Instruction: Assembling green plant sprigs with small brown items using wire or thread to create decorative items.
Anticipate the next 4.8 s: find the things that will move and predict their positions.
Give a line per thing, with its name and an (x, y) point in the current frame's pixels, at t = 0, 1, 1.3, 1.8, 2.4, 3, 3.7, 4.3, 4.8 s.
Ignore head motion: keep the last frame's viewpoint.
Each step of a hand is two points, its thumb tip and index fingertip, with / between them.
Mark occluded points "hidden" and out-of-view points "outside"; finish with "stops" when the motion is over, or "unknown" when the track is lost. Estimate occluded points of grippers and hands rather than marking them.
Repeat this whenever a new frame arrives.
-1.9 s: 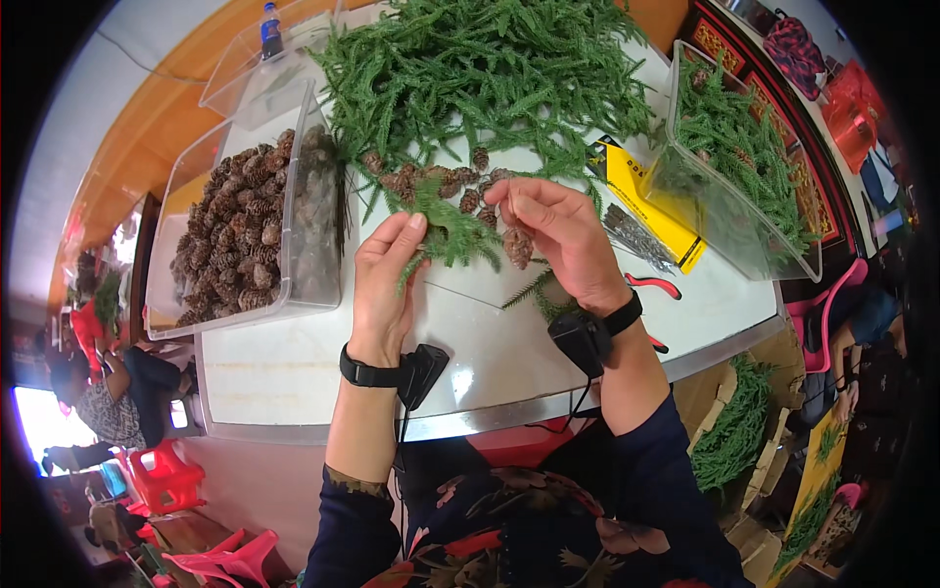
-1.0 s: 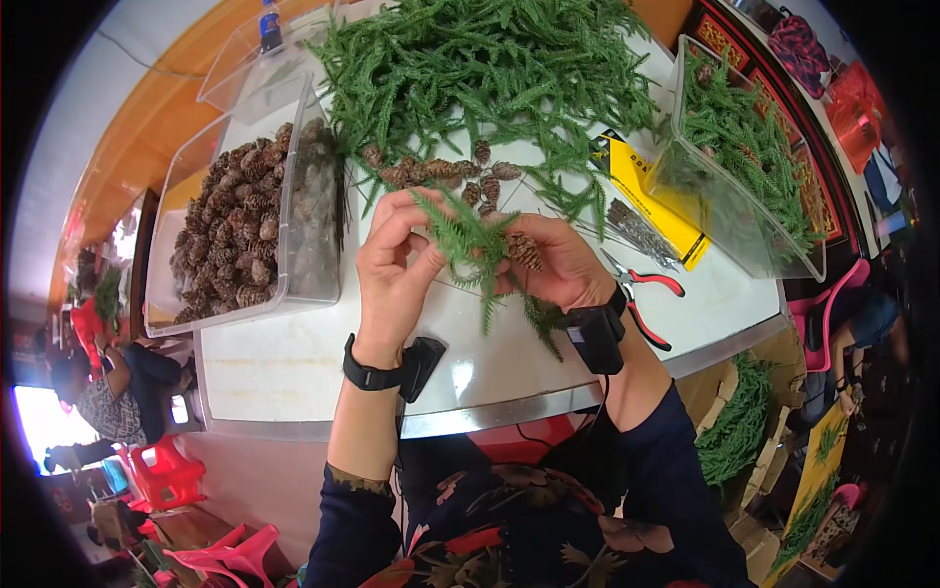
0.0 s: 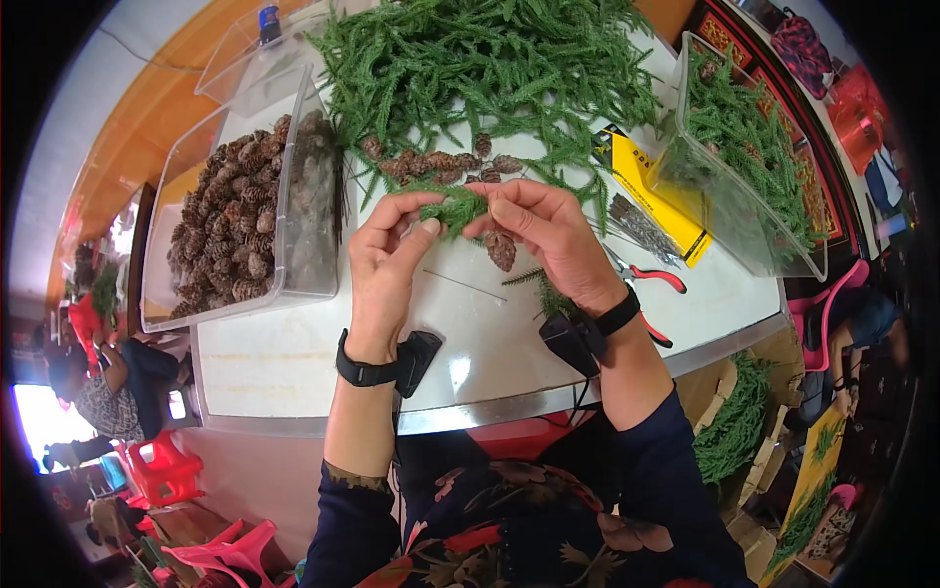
green pine sprig: (452, 210) (437, 222) (437, 213) (442, 237) (447, 233) (452, 244) (484, 275) (485, 386) (494, 412)
small wired pine cone: (501, 250) (492, 265) (487, 268) (519, 237) (513, 234) (509, 233) (507, 291) hidden hidden
left hand: (440, 225)/(437, 200) (405, 206)/(417, 201) (413, 210)/(421, 206) (412, 212)/(422, 198) (424, 214)/(433, 202) (440, 221)/(445, 212) (472, 268)/(486, 252) (496, 388)/(486, 379) (494, 410)/(491, 403)
right hand: (494, 206)/(470, 201) (478, 233)/(470, 235) (474, 237)/(469, 239) (506, 198)/(496, 202) (480, 233)/(487, 232) (482, 229)/(486, 225) (501, 305)/(512, 277) (509, 422)/(527, 406) (527, 401)/(530, 391)

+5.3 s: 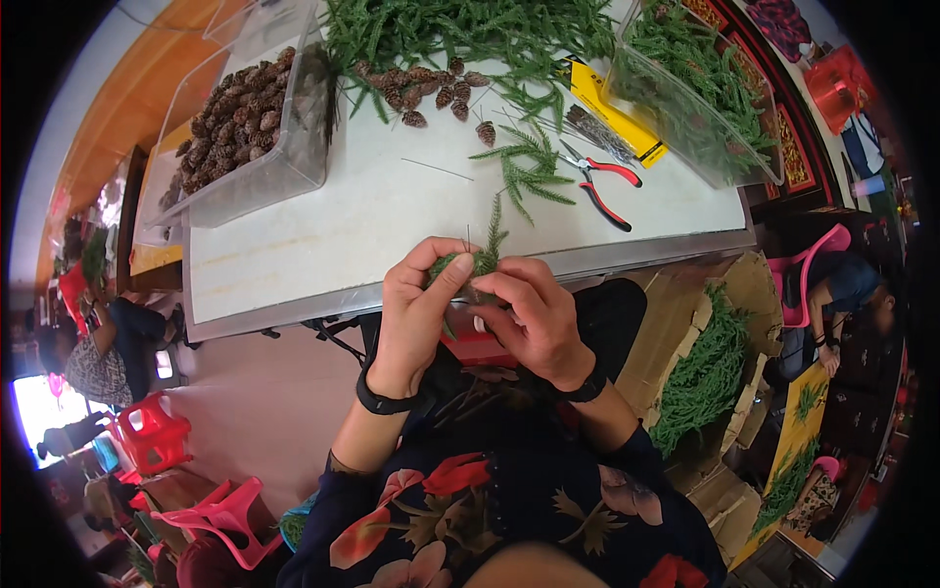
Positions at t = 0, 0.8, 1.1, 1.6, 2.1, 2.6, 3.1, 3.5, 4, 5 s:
green pine sprig: (476, 265) (493, 293) (491, 301) (497, 305) (502, 313) (492, 315) (499, 308) (489, 315) (494, 334) (484, 320)
left hand: (466, 259)/(472, 254) (487, 283)/(492, 279) (491, 288)/(493, 283) (496, 291)/(506, 282) (502, 302)/(513, 298) (499, 312)/(505, 305) (497, 305)/(497, 293) (502, 304)/(507, 298) (499, 320)/(506, 313) (478, 304)/(485, 301)
right hand: (481, 304)/(482, 282) (524, 256)/(524, 243) (506, 291)/(512, 272) (519, 305)/(521, 296) (532, 294)/(531, 288) (533, 299)/(523, 292) (523, 300)/(526, 275) (516, 320)/(520, 281) (529, 312)/(515, 302) (601, 205)/(612, 165)

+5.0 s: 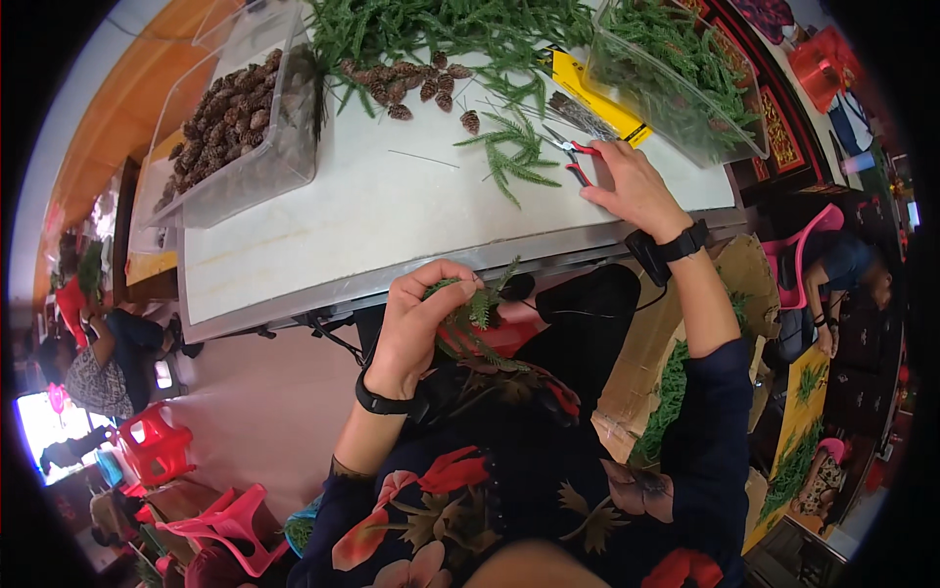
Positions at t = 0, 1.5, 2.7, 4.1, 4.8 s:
green pine sprig: (474, 303) (482, 374) (473, 315) (469, 316) (463, 301)
red-handled pliers: (571, 151) (530, 294) (537, 284) (533, 288) (526, 291)
left hand: (467, 287)/(474, 284) (480, 321)/(479, 342) (469, 290)/(474, 285) (463, 289)/(470, 283) (464, 285)/(466, 281)
right hand: (587, 188)/(596, 149) (554, 286)/(520, 264) (553, 316)/(547, 279) (548, 314)/(545, 280) (535, 318)/(543, 289)

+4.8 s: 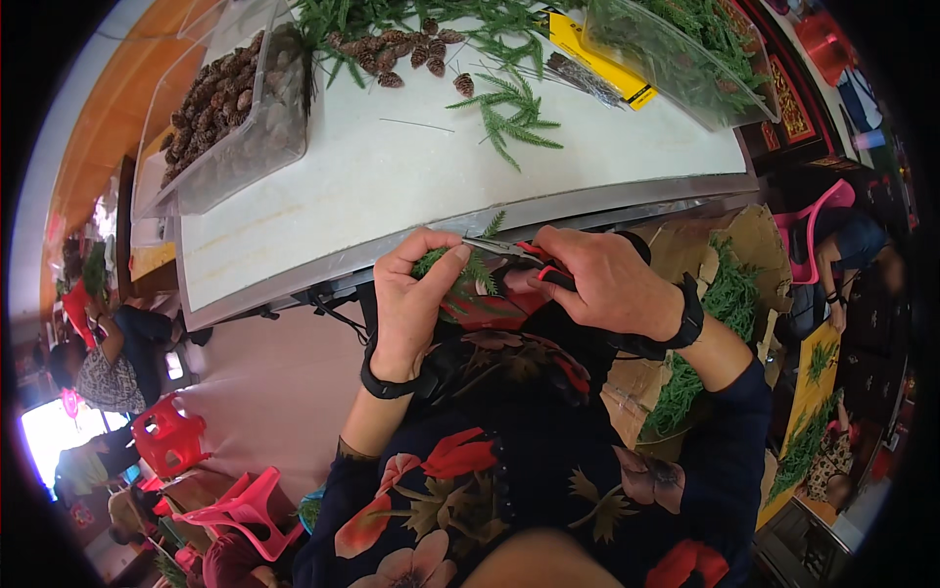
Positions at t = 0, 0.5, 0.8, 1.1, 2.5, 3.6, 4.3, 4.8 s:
red-handled pliers: (527, 256) (527, 239) (530, 233) (534, 236) (529, 259) stops
right hand: (539, 286)/(547, 255) (547, 264)/(556, 231) (563, 221)/(575, 196) (557, 268)/(550, 234) (539, 296)/(546, 276) (545, 298)/(550, 269) (537, 294)/(539, 258) (536, 284)/(541, 261)

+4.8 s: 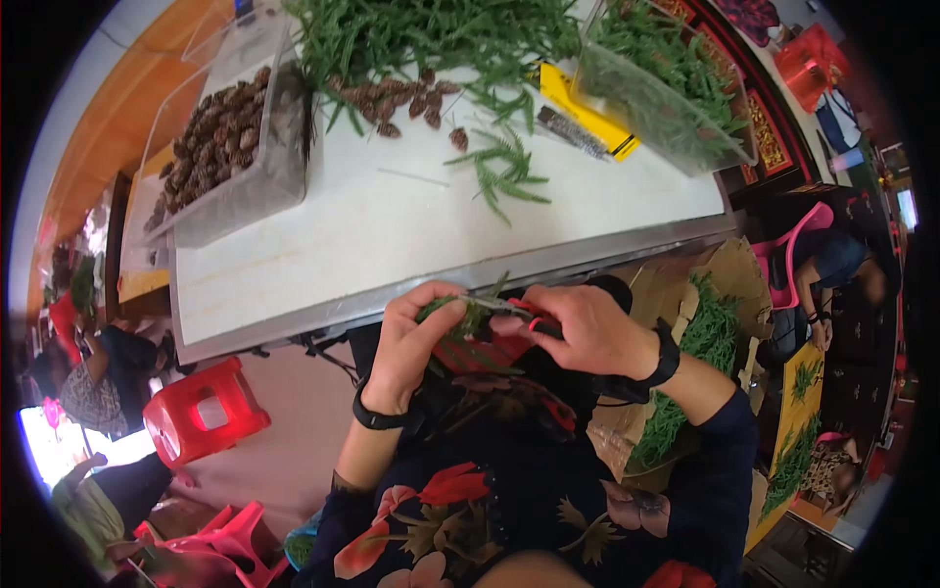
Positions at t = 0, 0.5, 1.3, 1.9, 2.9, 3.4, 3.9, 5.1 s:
green pine sprig: (460, 313) (472, 317) (677, 68) hidden hidden hidden hidden hidden
red-handled pliers: (519, 312) (525, 312) (674, 157) (582, 163) (573, 162) stops
small wired pine cone: (460, 140) (460, 140) (460, 140) (460, 140) (438, 212) (486, 277) (584, 281) (430, 114)
green pine sprig: (502, 172) (502, 172) (502, 172) (502, 172) (502, 172) (502, 172) (495, 192) (398, 127)
left hand: (464, 313)/(466, 301) (472, 325)/(476, 298) (414, 279)/(405, 257) (402, 262)/(396, 254) (399, 251)/(402, 246) (458, 241)/(461, 239) (489, 154)/(488, 147) (384, 141)/(380, 122)
right hand: (525, 333)/(529, 312) (530, 339)/(541, 317) (657, 155)/(640, 167) (572, 189)/(596, 161) (441, 222)/(432, 190) (492, 289)/(482, 249) (591, 285)/(583, 259) (417, 122)/(416, 105)

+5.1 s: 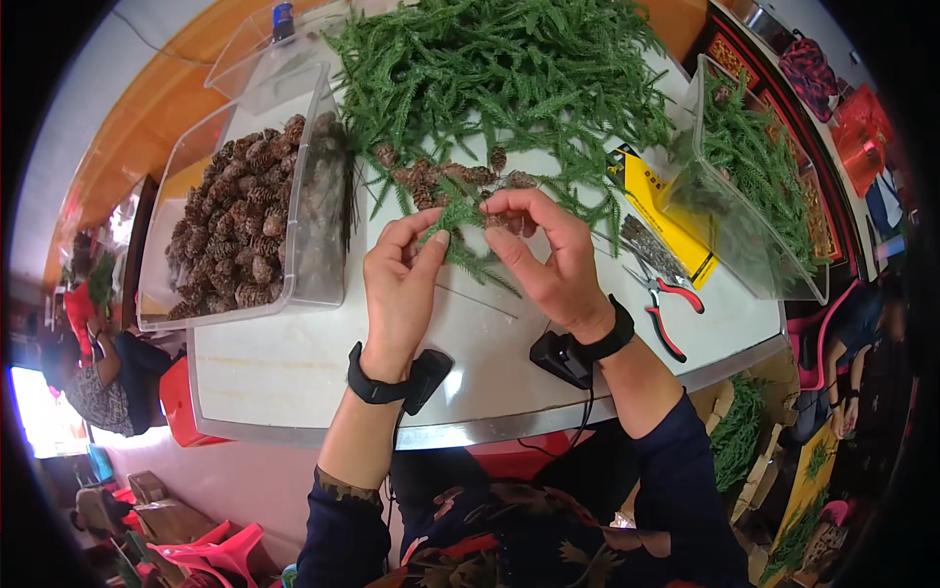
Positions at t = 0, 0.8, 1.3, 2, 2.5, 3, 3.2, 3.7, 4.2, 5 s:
small wired pine cone: (504, 223) (494, 234) (488, 233) (475, 243) (477, 249) hidden hidden hidden hidden hidden
green pine sprig: (461, 228) (463, 234) (465, 247) (458, 245) (457, 240) (453, 246) (454, 250) (459, 255) (472, 267) (470, 274)
left hand: (441, 243)/(438, 215) (442, 240)/(439, 219) (451, 245)/(457, 219) (437, 234)/(447, 230) (452, 245)/(452, 245) (464, 252)/(457, 243) (468, 251)/(464, 237) (458, 246)/(459, 229) (475, 256)/(478, 238) (463, 255)/(467, 243)
right hand: (490, 240)/(488, 213) (482, 250)/(486, 225) (481, 245)/(487, 208) (469, 257)/(482, 211) (467, 265)/(484, 215) (462, 279)/(486, 208) (463, 279)/(487, 202) (471, 272)/(480, 196) (487, 243)/(491, 200) (484, 239)/(486, 231)

